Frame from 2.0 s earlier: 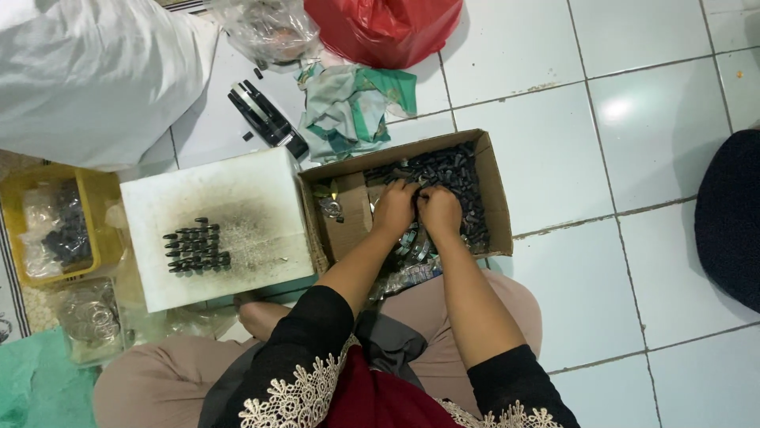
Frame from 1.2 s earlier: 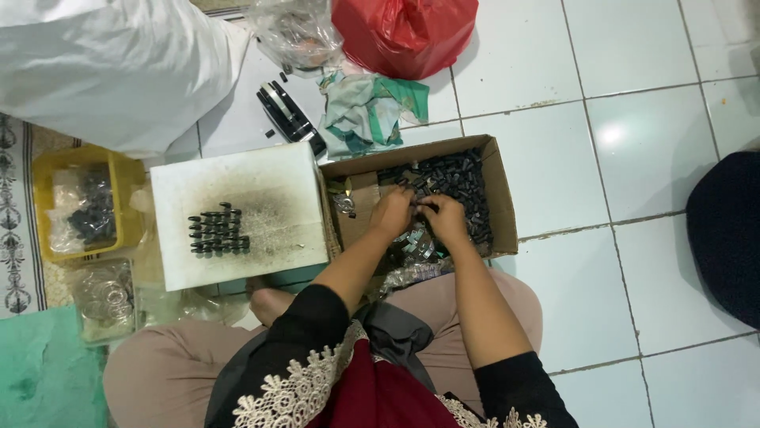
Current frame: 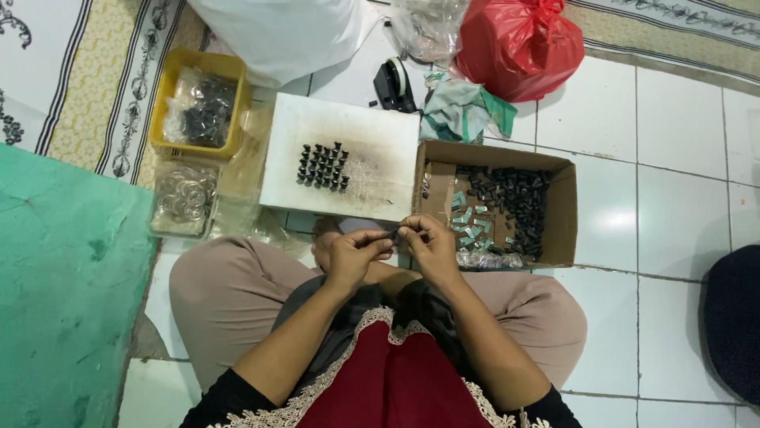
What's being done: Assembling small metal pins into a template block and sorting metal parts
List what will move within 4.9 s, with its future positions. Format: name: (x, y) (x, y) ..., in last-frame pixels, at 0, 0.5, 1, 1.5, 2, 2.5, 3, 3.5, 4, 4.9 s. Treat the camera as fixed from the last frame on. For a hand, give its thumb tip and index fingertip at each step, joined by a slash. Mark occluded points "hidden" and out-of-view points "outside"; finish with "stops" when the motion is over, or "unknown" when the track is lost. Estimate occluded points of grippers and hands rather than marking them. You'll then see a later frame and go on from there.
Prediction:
small black clip: (394, 235) (380, 234) (367, 220) (367, 193) (352, 166) (352, 170) stops
small black clip: hidden hidden hidden hidden hidden hidden hidden hidden (477, 194) (423, 215)
left hand: (390, 241)/(385, 233) (377, 240)/(375, 233) (366, 226)/(363, 220) (355, 212)/(351, 200) (361, 214)/(357, 203) (364, 217)/(361, 207) (392, 230)/(397, 221) (465, 213)/(472, 208) (465, 195)/(466, 191) (418, 218)/(423, 213)
right hand: (401, 227)/(401, 227) (382, 232)/(382, 231) (363, 221)/(367, 217) (368, 194)/(374, 188) (353, 169)/(355, 164) (356, 174)/(355, 167) (436, 191)/(437, 181) (487, 211)/(487, 201) (478, 200)/(476, 191) (428, 216)/(429, 217)

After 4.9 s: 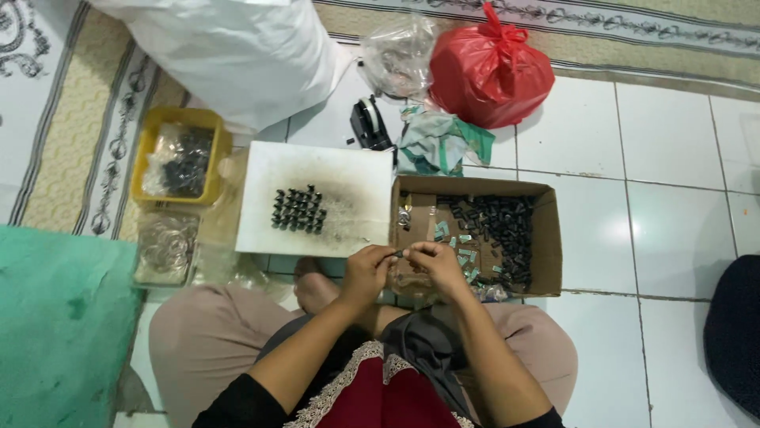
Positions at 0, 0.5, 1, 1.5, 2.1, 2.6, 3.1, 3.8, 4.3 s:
small black clip: (399, 253) (340, 264) (321, 267) (320, 262) (330, 238) (326, 205) stops
left hand: (392, 258)/(397, 252) (335, 276)/(334, 265) (318, 272)/(317, 263) (317, 268)/(316, 259) (322, 253)/(320, 242) (326, 254)/(322, 243) (326, 255)/(322, 244) (408, 263)/(412, 254) (456, 243)/(463, 238)
right hand: (405, 254)/(408, 253) (342, 265)/(344, 263) (320, 265)/(322, 263) (317, 264)/(317, 259) (334, 240)/(338, 232) (330, 207)/(330, 201) (338, 209)/(335, 200) (491, 232)/(493, 225) (472, 242)/(470, 227)

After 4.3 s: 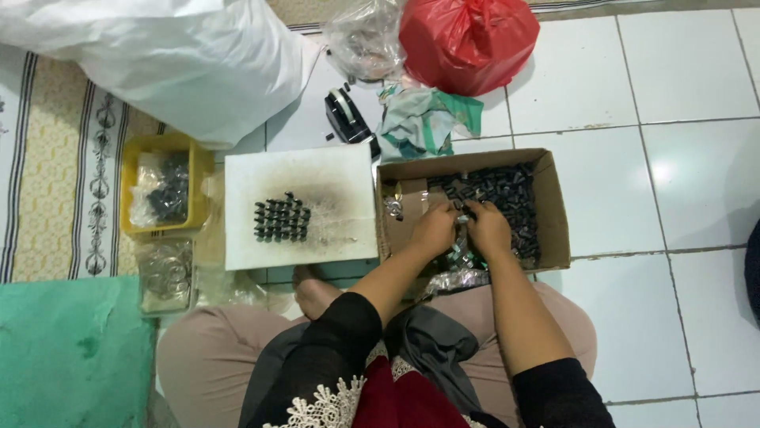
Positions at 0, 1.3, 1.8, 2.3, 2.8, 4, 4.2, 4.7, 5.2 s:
small black clip: (465, 210) (402, 232) (312, 270) (296, 271) (286, 260) (302, 204) (303, 202) stops
left hand: (452, 225)/(459, 218) (402, 238)/(399, 229) (313, 276)/(313, 269) (301, 274)/(299, 265) (293, 264)/(291, 255) (341, 267)/(331, 248) stops
right hand: (471, 221)/(467, 205) (411, 231)/(416, 225) (319, 265)/(321, 261) (297, 268)/(298, 264) (288, 255)/(287, 243) (308, 204)/(307, 198) (309, 204)/(308, 198) (313, 205)/(311, 198) (318, 208)/(313, 194)

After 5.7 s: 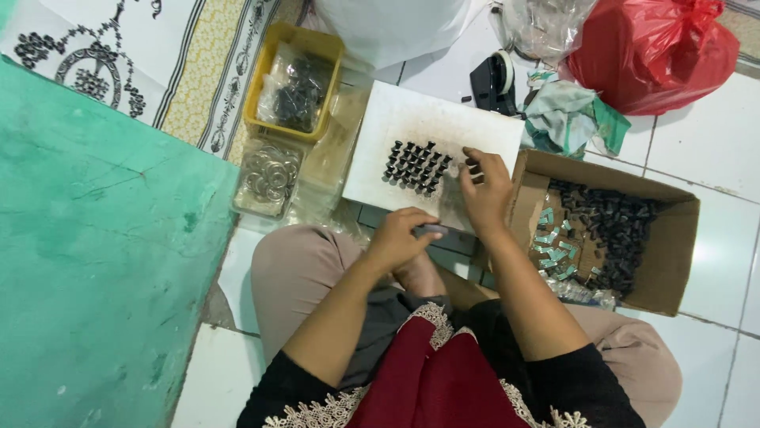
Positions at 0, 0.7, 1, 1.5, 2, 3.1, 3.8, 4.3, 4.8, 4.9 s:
small clear plastic bag: hidden hidden hidden hidden (337, 197) (430, 304) (439, 285) (453, 275) (440, 282) (442, 284)
left hand: (437, 237)/(436, 223) (309, 211)/(310, 204) (306, 209)/(309, 211) (302, 206)/(283, 186) (322, 199)/(308, 167) (437, 297)/(418, 295) (416, 277)/(411, 275) (464, 322)/(462, 284) (423, 281)/(420, 267) (426, 286)/(423, 265)
right hand: (464, 164)/(466, 152) (324, 206)/(323, 203) (314, 200)/(310, 180) (322, 193)/(326, 190) (333, 183)/(332, 177) (439, 307)/(454, 287) (448, 295)/(445, 278) (456, 283)/(476, 259) (436, 307)/(453, 264) (432, 310)/(454, 264)

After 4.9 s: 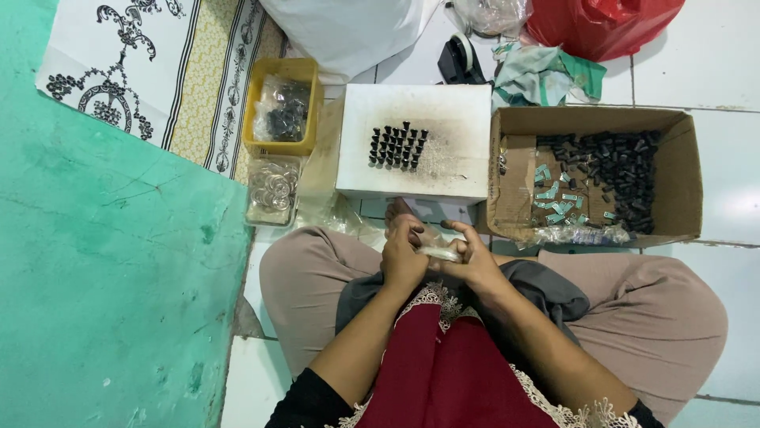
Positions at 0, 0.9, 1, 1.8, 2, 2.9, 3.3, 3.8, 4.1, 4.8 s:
small clear plastic bag: (439, 246) (394, 210) (400, 206) (397, 194) (389, 187) (369, 182) (370, 180) (368, 174) (370, 174) (375, 175)
bunch of black clips: hidden (415, 151) (415, 151) (418, 150) (422, 153) (382, 170) (381, 171) hidden hidden hidden
bunch of black clips: hidden hidden hidden hidden hidden (393, 136) (393, 136) (393, 136) (395, 141) (406, 152)
left hand: (427, 254)/(419, 234) (377, 200)/(382, 202) (384, 198)/(390, 200) (383, 192)/(386, 187) (373, 189)/(375, 183) (373, 183)/(365, 164) (374, 183)/(365, 162) (362, 183)/(354, 161) (364, 183)/(356, 160) (371, 184)/(364, 162)
right hand: (431, 269)/(445, 223) (414, 194)/(422, 168) (411, 182)/(430, 144) (416, 165)/(420, 117) (418, 166)/(419, 125) (381, 186)/(364, 141) (382, 181)/(361, 146) (399, 171)/(399, 111) (400, 164)/(401, 115) (413, 163)/(410, 149)

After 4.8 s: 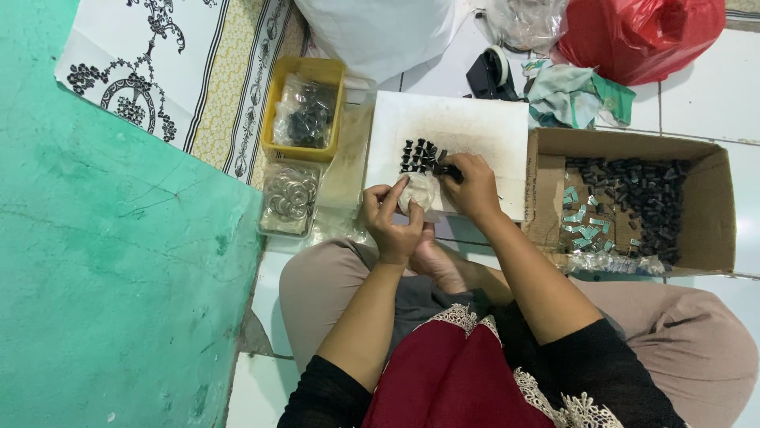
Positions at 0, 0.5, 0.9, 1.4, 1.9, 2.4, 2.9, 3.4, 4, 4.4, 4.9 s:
small clear plastic bag: (418, 194) (416, 199) (411, 205) (411, 200) (406, 192) (400, 185) (404, 180) (412, 172) (418, 169) (424, 169) (415, 181)
bunch of black clips: (448, 170) (427, 179) (419, 192) (419, 196) hidden hidden hidden hidden hidden hidden hidden
bunch of black clips: (417, 156) (417, 156) (417, 156) (417, 156) (417, 156) (420, 158) (427, 157) (437, 156) (448, 156) (456, 137) (425, 170)
left hand: (411, 203)/(407, 180) (416, 201)/(410, 177) (414, 203)/(407, 177) (415, 202)/(408, 185) (401, 202)/(395, 179) (400, 196)/(383, 173) (405, 188)/(387, 165) (406, 171)/(395, 152) (412, 172)/(403, 154) stops
right hand: (445, 179)/(445, 164) (425, 189)/(424, 164) (421, 199)/(410, 187) (417, 198)/(405, 185) (427, 160)/(418, 152) (424, 178)/(419, 141) (437, 163)/(431, 153) (446, 167)/(433, 155) (444, 165)/(441, 157) (458, 145)/(463, 133) (431, 177)/(421, 171)

